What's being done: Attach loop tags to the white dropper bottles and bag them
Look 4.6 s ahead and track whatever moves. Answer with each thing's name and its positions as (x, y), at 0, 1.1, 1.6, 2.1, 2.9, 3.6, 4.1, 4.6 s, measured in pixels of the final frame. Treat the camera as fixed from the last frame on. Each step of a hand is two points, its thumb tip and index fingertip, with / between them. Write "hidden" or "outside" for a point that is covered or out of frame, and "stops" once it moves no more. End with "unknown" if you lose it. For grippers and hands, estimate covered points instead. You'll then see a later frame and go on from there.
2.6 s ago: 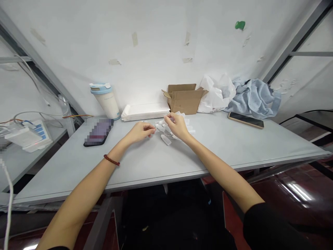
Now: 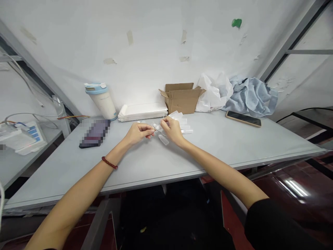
white dropper bottle: (158, 127) (156, 126) (157, 126) (157, 126) (155, 124) (140, 126) hidden hidden
white dropper bottle: (163, 140) (163, 140) (163, 140) (163, 140) (163, 140) (160, 139) (157, 128) (156, 127)
left hand: (156, 131)/(155, 133) (152, 124)/(152, 130) (155, 128)/(154, 132) (155, 129)/(154, 133) (151, 126)/(149, 131) (140, 131)/(136, 136) (149, 123)/(150, 127) (151, 125)/(150, 129)
right hand: (161, 120)/(161, 125) (160, 117)/(161, 124) (161, 120)/(164, 127) (160, 119)/(163, 126) (159, 115)/(162, 121) (160, 144)/(168, 141) (158, 133)/(163, 134) (158, 134)/(161, 133)

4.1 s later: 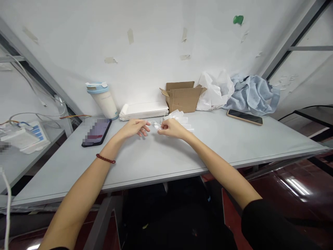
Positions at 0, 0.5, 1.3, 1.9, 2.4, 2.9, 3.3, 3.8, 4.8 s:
left hand: (151, 122)/(151, 126) (152, 124)/(151, 128) (152, 124)/(152, 128) (153, 126)/(152, 130) (152, 124)/(153, 129) (153, 124)/(153, 129) (155, 125)/(153, 130) (154, 127)/(154, 133) (152, 124)/(152, 129)

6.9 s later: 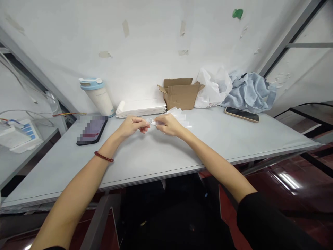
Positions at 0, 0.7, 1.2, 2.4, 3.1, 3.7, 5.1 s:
white dropper bottle: (154, 123) (155, 123) (142, 125) hidden hidden hidden hidden
left hand: (151, 124)/(148, 129) (150, 121)/(149, 125) (144, 125)/(136, 128) (152, 127)/(151, 129) stops
right hand: (159, 126)/(155, 128) (160, 126)/(156, 127) (158, 128)/(152, 121) (159, 114)/(159, 115) (159, 113)/(160, 115) (159, 113)/(160, 115) (155, 118)/(156, 119)

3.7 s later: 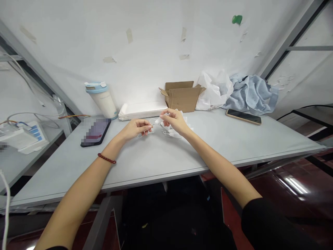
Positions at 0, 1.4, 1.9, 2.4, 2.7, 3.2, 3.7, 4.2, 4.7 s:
white dropper bottle: (159, 121) (157, 124) (156, 121) (156, 123) (145, 124) (140, 122) hidden hidden hidden
white dropper bottle: hidden hidden hidden hidden hidden (171, 133) (165, 125) (164, 126) (163, 128)
left hand: (154, 127)/(151, 130) (155, 129)/(151, 130) (153, 125)/(152, 128) (155, 125)/(153, 130) (146, 123)/(144, 129) (143, 122)/(142, 118) (153, 123)/(154, 125) (156, 129)/(157, 126) (158, 127)/(156, 131)
right hand: (161, 116)/(161, 118) (157, 120)/(157, 121) (157, 119)/(157, 119) (158, 118)/(159, 119) (166, 123)/(168, 125) (173, 138)/(176, 138) (164, 127)/(165, 129) (165, 125)/(166, 130) (164, 125)/(166, 132)

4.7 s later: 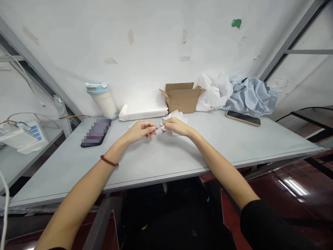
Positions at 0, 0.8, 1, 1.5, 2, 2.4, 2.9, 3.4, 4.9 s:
left hand: (158, 128)/(156, 131) (159, 129)/(157, 133) (159, 130)/(157, 133) (160, 132)/(157, 137) (160, 134)/(158, 138) (161, 134)/(158, 138) (160, 134)/(157, 138) (161, 135)/(157, 139) (159, 132)/(155, 136)

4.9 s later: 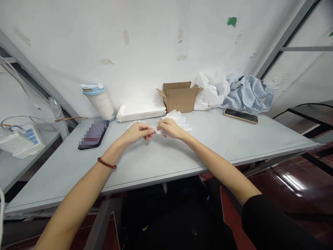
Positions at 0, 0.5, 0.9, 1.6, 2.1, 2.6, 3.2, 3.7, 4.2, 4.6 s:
white dropper bottle: (159, 131) (157, 131) (136, 123) hidden hidden hidden hidden hidden hidden hidden
white dropper bottle: hidden hidden hidden (163, 125) (166, 119) (163, 117) (160, 121) (159, 123) stops
left hand: (157, 132)/(153, 136) (156, 132)/(151, 136) (136, 120)/(137, 125) (138, 125)/(139, 128) (139, 125)/(141, 128) (147, 125)/(147, 129) (154, 131)/(153, 132) (153, 130)/(153, 130) stops
right hand: (159, 126)/(159, 132) (155, 123)/(157, 131) (167, 121)/(166, 123) (164, 128)/(164, 128) (164, 120)/(164, 123) (164, 112)/(166, 119) (162, 115)/(166, 121) stops

